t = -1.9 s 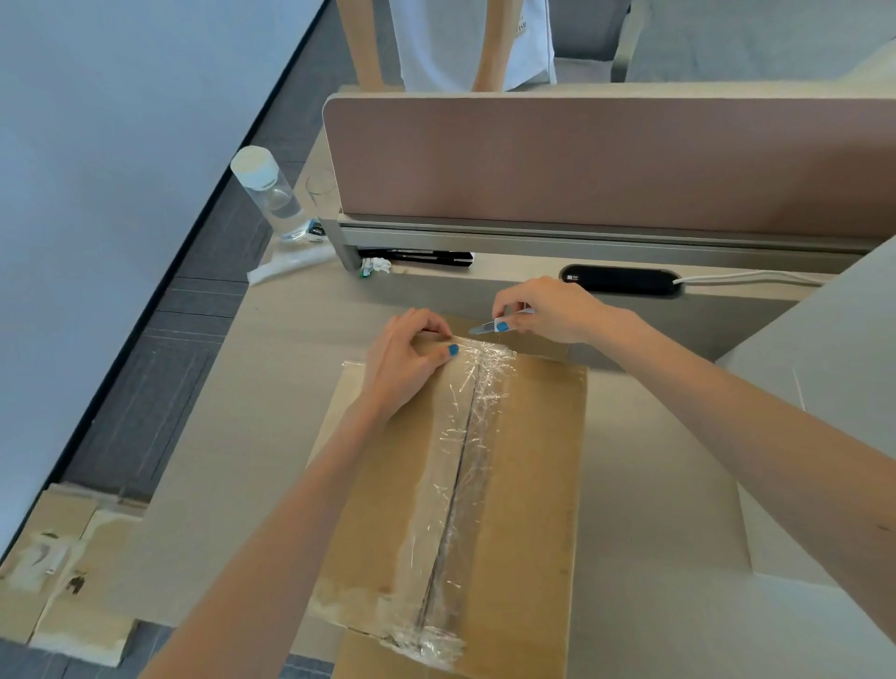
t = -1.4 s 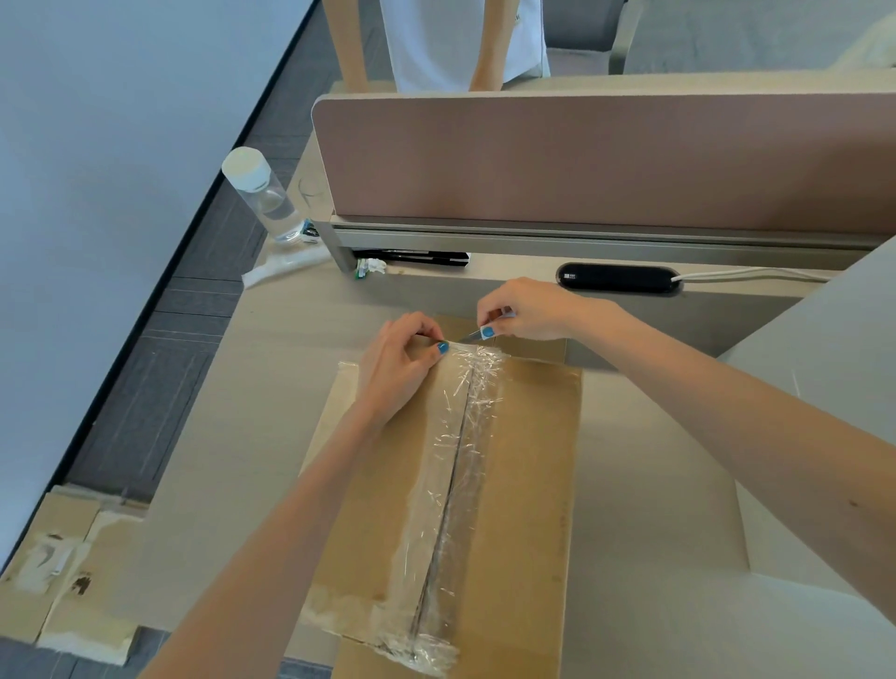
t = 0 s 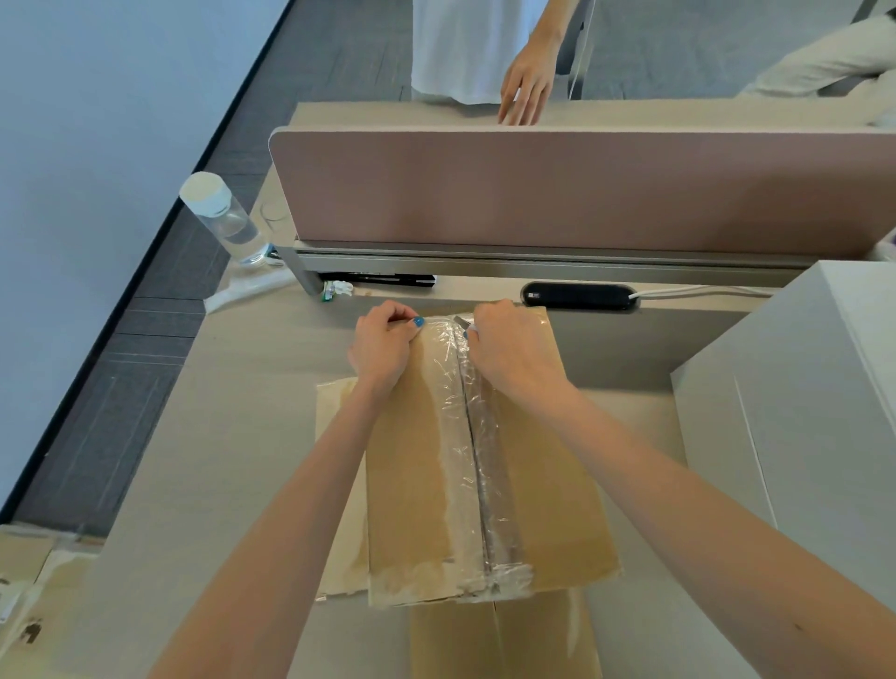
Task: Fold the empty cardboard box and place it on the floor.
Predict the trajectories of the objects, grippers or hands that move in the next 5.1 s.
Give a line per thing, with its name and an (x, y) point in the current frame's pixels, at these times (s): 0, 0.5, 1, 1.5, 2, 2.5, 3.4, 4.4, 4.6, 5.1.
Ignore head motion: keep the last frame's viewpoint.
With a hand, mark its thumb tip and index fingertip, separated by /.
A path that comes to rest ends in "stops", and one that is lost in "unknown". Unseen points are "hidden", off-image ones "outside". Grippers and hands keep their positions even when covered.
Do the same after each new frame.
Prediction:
brown cardboard box: (476, 469) (475, 468) (474, 469) (473, 467) (468, 481) (470, 491) (474, 504) stops
white utility knife: (465, 323) hidden hidden hidden hidden hidden hidden outside outside outside
left hand: (413, 321)/(418, 320) (412, 319)/(418, 318) (409, 319)/(418, 317) (407, 325)/(418, 322) (437, 457)/(433, 407) (460, 568)/(435, 489) (464, 569)/(433, 486) (489, 663)/(491, 599) (495, 660)/(498, 602) (503, 662)/(500, 597)
right hand: (487, 321)/(484, 328) (476, 330)/(468, 327) (474, 361)/(466, 353) (489, 441)/(483, 438) (491, 442)/(489, 447) (498, 474)/(494, 480) (525, 614)/(514, 602) outside outside outside

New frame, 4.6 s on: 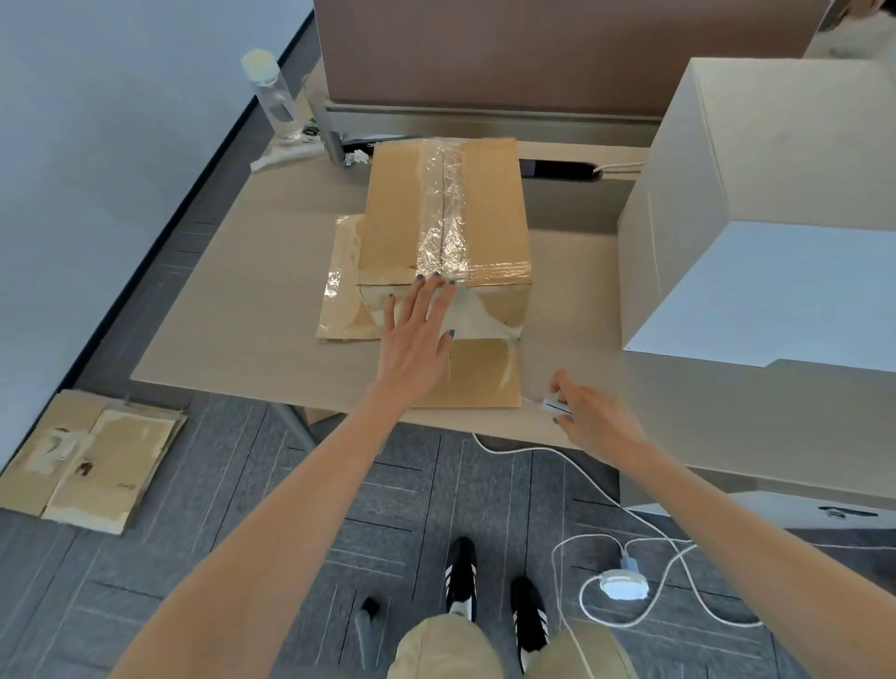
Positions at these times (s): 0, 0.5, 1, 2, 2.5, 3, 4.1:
white utility knife: (556, 407) (582, 436) (589, 425) stops
left hand: (443, 333)/(447, 284) (449, 334)/(449, 283) (443, 324)/(451, 285) (447, 255)/(389, 216) (435, 251)/(395, 210) (321, 188)/(322, 155) (388, 257)/(367, 224)
right hand: (558, 413)/(558, 394) (596, 438)/(587, 428) (549, 384)/(549, 365) (496, 302)/(477, 238) (487, 268)/(473, 236) (423, 259)/(483, 227) (532, 196)/(525, 147)

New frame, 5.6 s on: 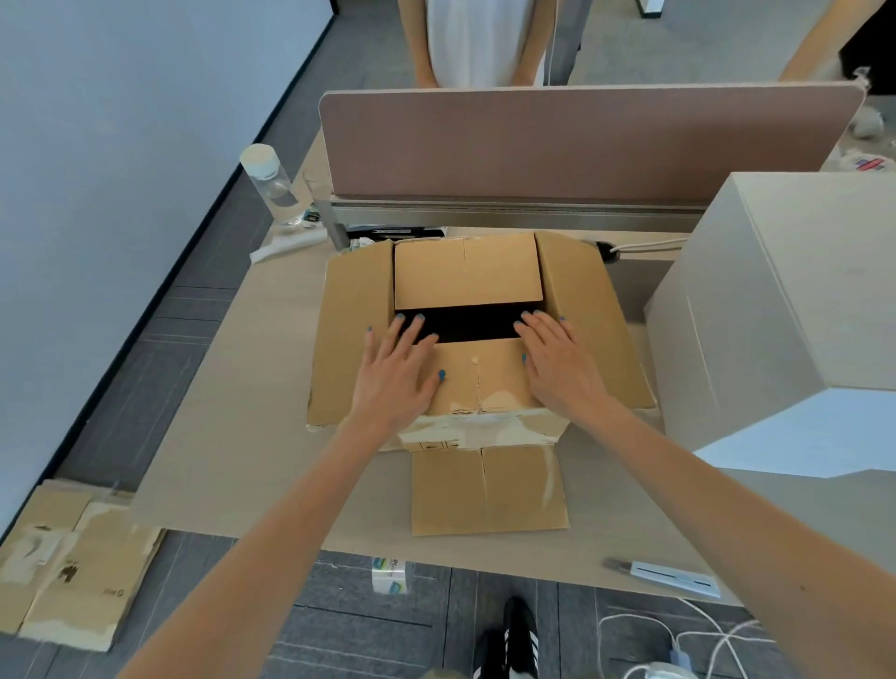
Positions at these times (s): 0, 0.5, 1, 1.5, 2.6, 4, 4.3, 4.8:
brown cardboard box: (476, 357) (478, 355) (481, 370) (480, 372) (481, 370) (469, 322) (473, 330) (479, 330)
left hand: (440, 367)/(433, 328) (444, 331)/(441, 317) (434, 387)/(447, 382) (441, 443)/(442, 389) (436, 354)/(435, 321) (406, 219)/(395, 159) (376, 240)/(380, 228) (364, 216)/(374, 211)
right hand: (528, 349)/(521, 314) (518, 308)/(518, 317) (520, 381)/(520, 383) (520, 444)/(517, 397) (505, 336)/(501, 300) (488, 201)/(480, 151) (468, 242)/(465, 201) (458, 232)/(456, 208)

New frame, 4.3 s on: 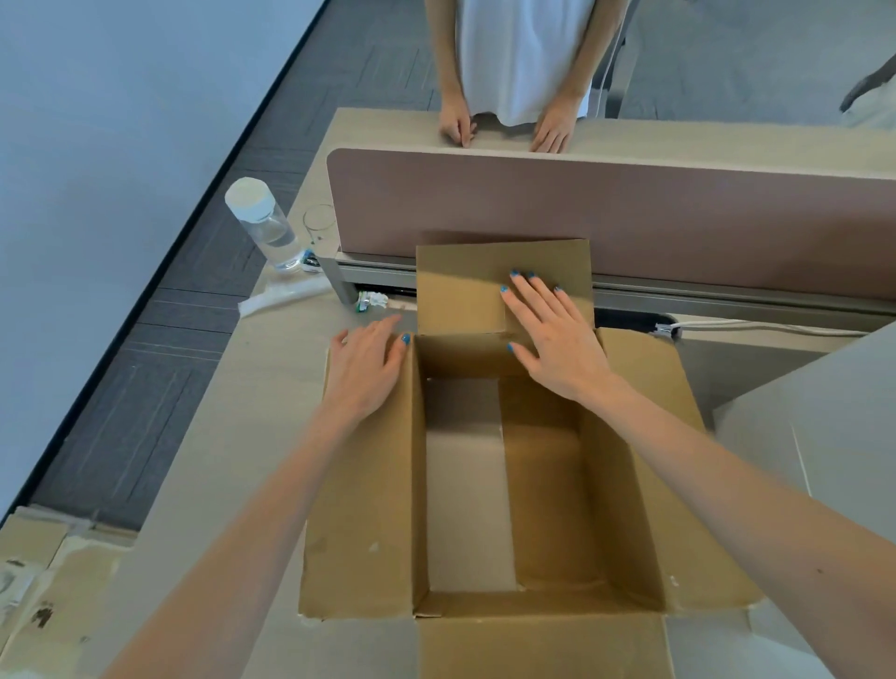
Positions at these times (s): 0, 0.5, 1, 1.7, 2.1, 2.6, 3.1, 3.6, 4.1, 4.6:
brown cardboard box: (515, 462) (528, 482) (544, 493) (560, 536) (569, 573) outside outside outside outside (462, 627)
left hand: (395, 335)/(399, 312) (383, 319)/(396, 319) (388, 263)/(363, 225) (461, 178)/(403, 113) (435, 253)/(392, 125) (154, 379)/(301, 295) unknown
right hand: (511, 340)/(510, 288) (501, 335)/(499, 300) (521, 295)/(505, 284) (521, 302)/(549, 266) (614, 318)/(642, 315) (802, 480)/(834, 362) unknown

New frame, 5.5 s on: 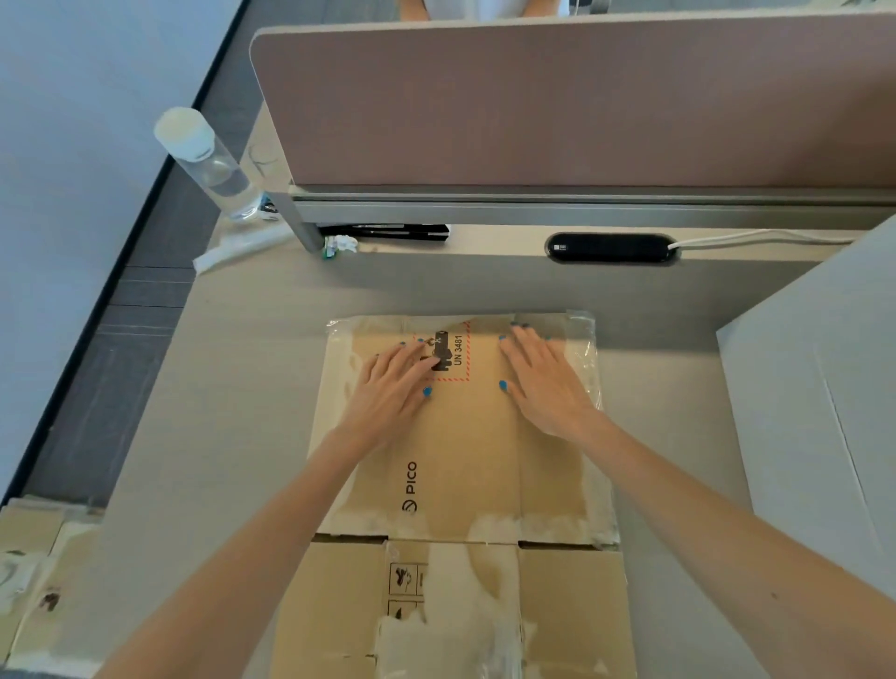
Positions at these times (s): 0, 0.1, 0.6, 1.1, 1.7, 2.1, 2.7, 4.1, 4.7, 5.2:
brown cardboard box: (459, 511) (455, 521) (465, 491) (466, 468) (460, 478) (467, 458) (460, 467) (460, 452) (435, 513) (229, 676)
left hand: (424, 390)/(430, 366) (422, 412)/(427, 378) (431, 400)/(427, 358) (435, 377)/(429, 337) (415, 499)/(416, 445) (420, 487)/(417, 437) (402, 546)/(395, 490) (321, 415)/(313, 416) (276, 484)/(273, 486) outside
right hand: (503, 379)/(506, 336) (501, 406)/(506, 360) (490, 403)/(512, 352) (490, 380)/(513, 333) (507, 505)/(523, 452) (502, 498)/(522, 446) (509, 556)/(527, 498) (564, 448)/(620, 446) (585, 490)/(605, 494) (424, 554)/(458, 548)

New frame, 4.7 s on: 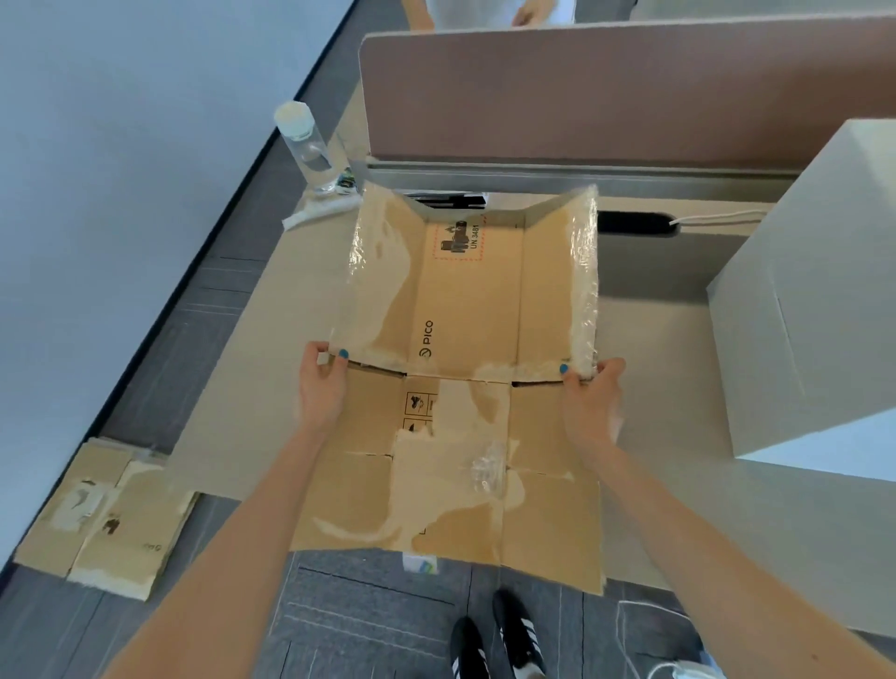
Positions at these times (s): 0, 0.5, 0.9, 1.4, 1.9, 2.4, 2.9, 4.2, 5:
brown cardboard box: (459, 381) (315, 423) (75, 528) outside outside (60, 524) (90, 524) (110, 518) (109, 518)
left hand: (342, 351)/(338, 356) (134, 442)/(128, 442) outside outside outside (3, 593)/outside (41, 588)/(38, 595) (124, 552)/(107, 549) (175, 562)/(141, 539)
right hand: (578, 369)/(594, 373) (452, 361)/(476, 362) (218, 406)/(245, 399) outside outside (81, 465)/(83, 460) (105, 469)/(105, 468) (144, 498)/(128, 492) (185, 514)/(149, 513)

